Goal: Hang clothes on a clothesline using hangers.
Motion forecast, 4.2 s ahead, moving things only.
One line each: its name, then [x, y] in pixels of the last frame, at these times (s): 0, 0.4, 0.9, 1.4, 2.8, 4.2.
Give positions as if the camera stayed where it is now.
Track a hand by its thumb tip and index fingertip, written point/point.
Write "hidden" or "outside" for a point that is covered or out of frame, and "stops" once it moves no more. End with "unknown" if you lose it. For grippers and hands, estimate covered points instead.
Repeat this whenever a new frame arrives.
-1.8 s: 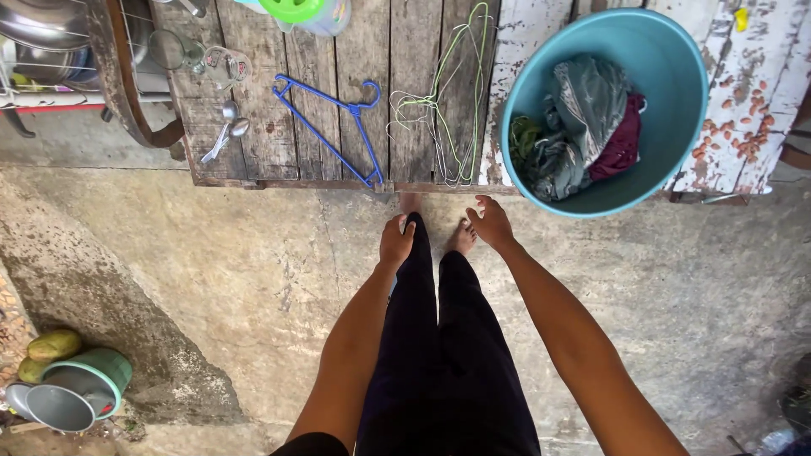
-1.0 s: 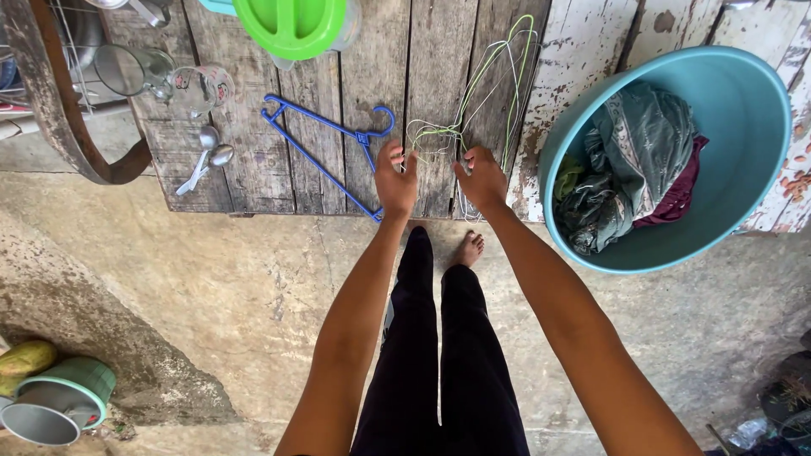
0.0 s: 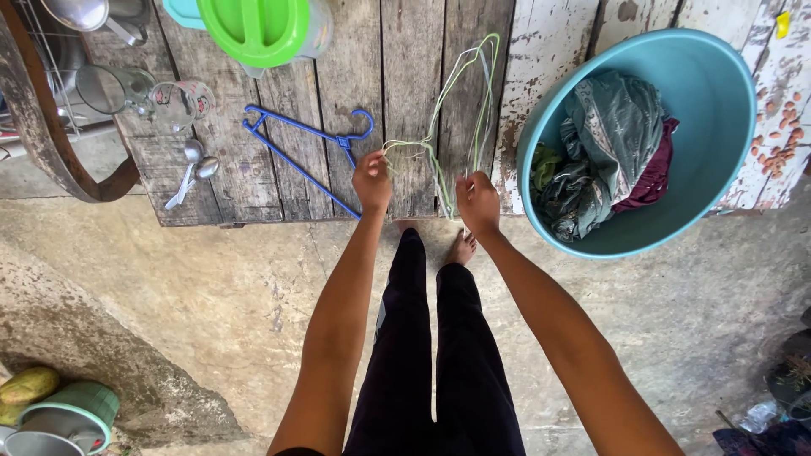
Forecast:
thin white wire hanger: [466, 137] [463, 147] [470, 160] [486, 176] [605, 328] [741, 285]
bunch of green and white wire hangers: [454, 133] [448, 145] [439, 152] [395, 154] [362, 175] [362, 175]
maroon garment: [651, 172] [651, 172] [651, 172] [651, 172] [651, 172] [628, 206]
left hand: [383, 159]/[381, 153] [405, 177]/[401, 159] [424, 190]/[432, 173] [386, 201]/[381, 179] [511, 300]/[517, 292] [602, 252]/[650, 208]
right hand: [458, 178]/[468, 187] [473, 182]/[478, 200] [486, 174]/[476, 187] [513, 174]/[493, 192] [568, 329]/[588, 306] [677, 288]/[671, 273]

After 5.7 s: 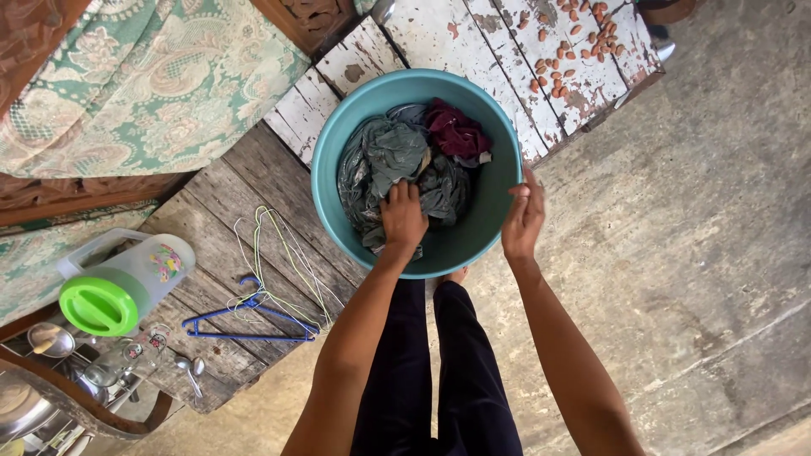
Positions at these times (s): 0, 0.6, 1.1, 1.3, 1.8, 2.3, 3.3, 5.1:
thin white wire hanger: [521, 158] [517, 165] [481, 185] [482, 193] [484, 203] [484, 203] [484, 203] hidden
grey-green patterned garment: [395, 171] [318, 229] [351, 192] [351, 187] [351, 198] [356, 197] [355, 209] hidden
left hand: [419, 213]/[413, 184] [255, 230]/[284, 205] [352, 238]/[344, 217] [384, 243]/[367, 221] [306, 229]/[314, 218] [349, 250]/[339, 222] [338, 238]/[329, 220] unknown
right hand: [526, 188]/[524, 169] [568, 183]/[549, 174] [502, 190]/[495, 186] [496, 194]/[492, 188] [533, 217]/[572, 212] [420, 220]/[423, 197] [393, 225]/[398, 193] unknown

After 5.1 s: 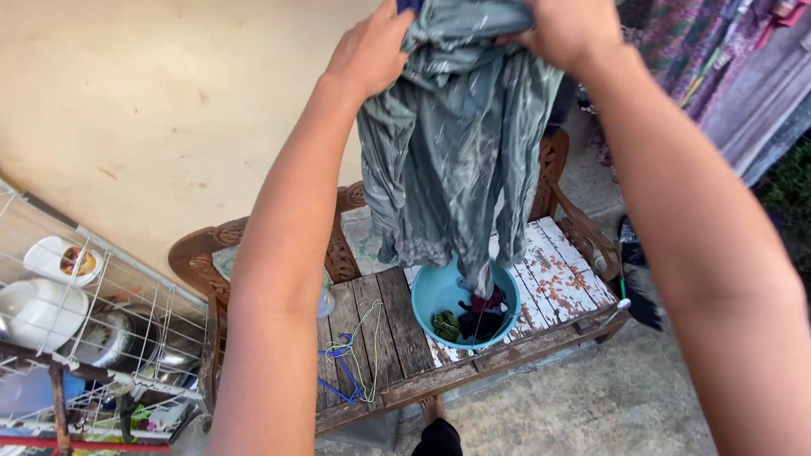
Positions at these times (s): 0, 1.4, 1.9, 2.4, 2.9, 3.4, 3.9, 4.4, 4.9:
grey-green patterned garment: [450, 133] [481, 168] [519, 318] [545, 402] [588, 452] outside [725, 437] [757, 445] [748, 454]
left hand: [406, 56]/[410, 21] [396, 2]/outside [438, 157]/[457, 139] [529, 282]/[551, 273] [575, 365]/[574, 337] [621, 323]/[619, 312] [684, 309]/[683, 315] [690, 337]/[679, 324] [695, 395]/[681, 325]
right hand: [497, 45]/[524, 14] outside [540, 201]/[597, 170] [609, 379]/[678, 354] [697, 415]/[726, 405] outside outside outside outside

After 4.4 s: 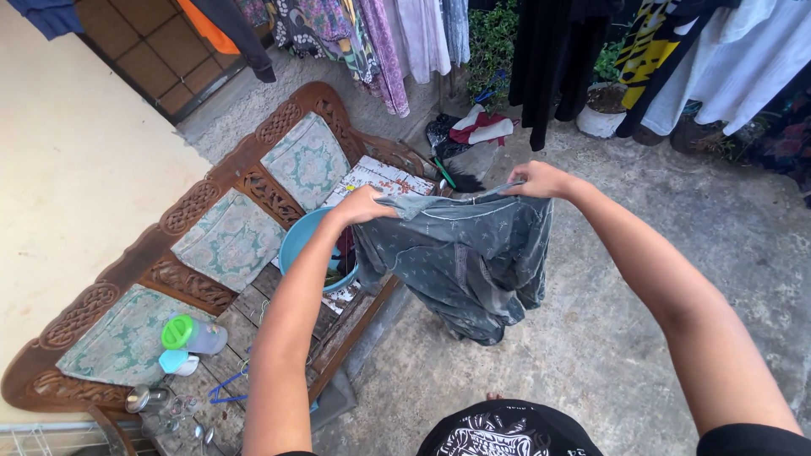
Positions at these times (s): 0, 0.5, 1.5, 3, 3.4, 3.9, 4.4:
grey-green patterned garment: [463, 253] [462, 262] [459, 220] [470, 262] [453, 267] [438, 215] [434, 251]
left hand: [393, 213]/[390, 208] [414, 249]/[398, 207] [440, 146]/[433, 124] [452, 261]/[448, 265] [432, 179]/[439, 187] [398, 133]/[408, 145] [378, 153]/[386, 162]
right hand: [504, 195]/[512, 186] [499, 212]/[506, 207] [492, 242]/[492, 234] [439, 181]/[438, 187] [466, 193]/[456, 196] [434, 267]/[446, 250] [438, 185]/[434, 186]

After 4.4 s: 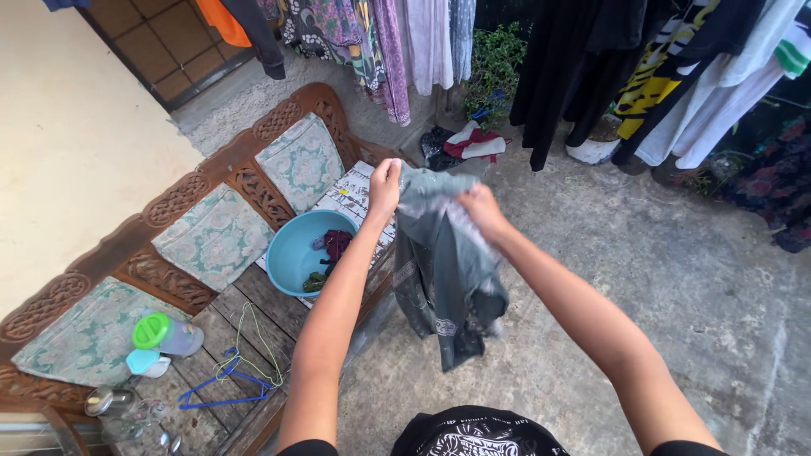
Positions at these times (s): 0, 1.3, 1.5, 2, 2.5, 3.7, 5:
grey-green patterned garment: [446, 260] [459, 238] [460, 239] [465, 238] [506, 220] [487, 235] [438, 258]
left hand: [398, 159]/[404, 169] [418, 187]/[430, 205] [407, 176]/[413, 197] [418, 216]/[396, 177] [462, 173]/[470, 167] [482, 190]/[481, 177] [424, 227]/[406, 232]
right hand: [455, 195]/[450, 196] [511, 160]/[500, 168] [538, 158]/[535, 172] [513, 121]/[506, 136] [539, 100]/[532, 119] [510, 131]/[528, 135] [461, 202]/[451, 200]

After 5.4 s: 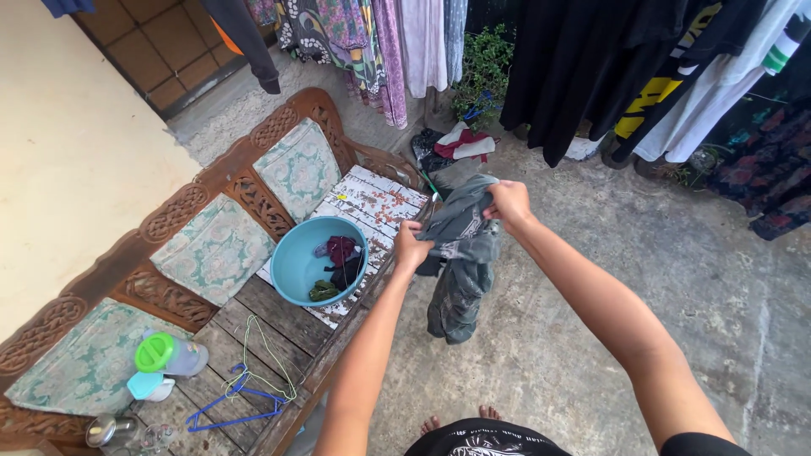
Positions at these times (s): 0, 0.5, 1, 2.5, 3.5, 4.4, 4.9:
grey-green patterned garment: [461, 253] [488, 260] [503, 272] [525, 277] [511, 250] [520, 243] [515, 241]
left hand: [433, 240]/[417, 226] [404, 279]/[391, 266] [481, 233]/[480, 227] [534, 205]/[528, 216] [512, 191]/[498, 179] [541, 159]/[542, 169] [530, 140]/[529, 156]
right hand: [487, 188]/[484, 190] [524, 169]/[536, 175] [549, 192]/[562, 199] [562, 193]/[563, 205] [540, 199]/[547, 211] [559, 180]/[554, 196] [524, 222]/[575, 211]

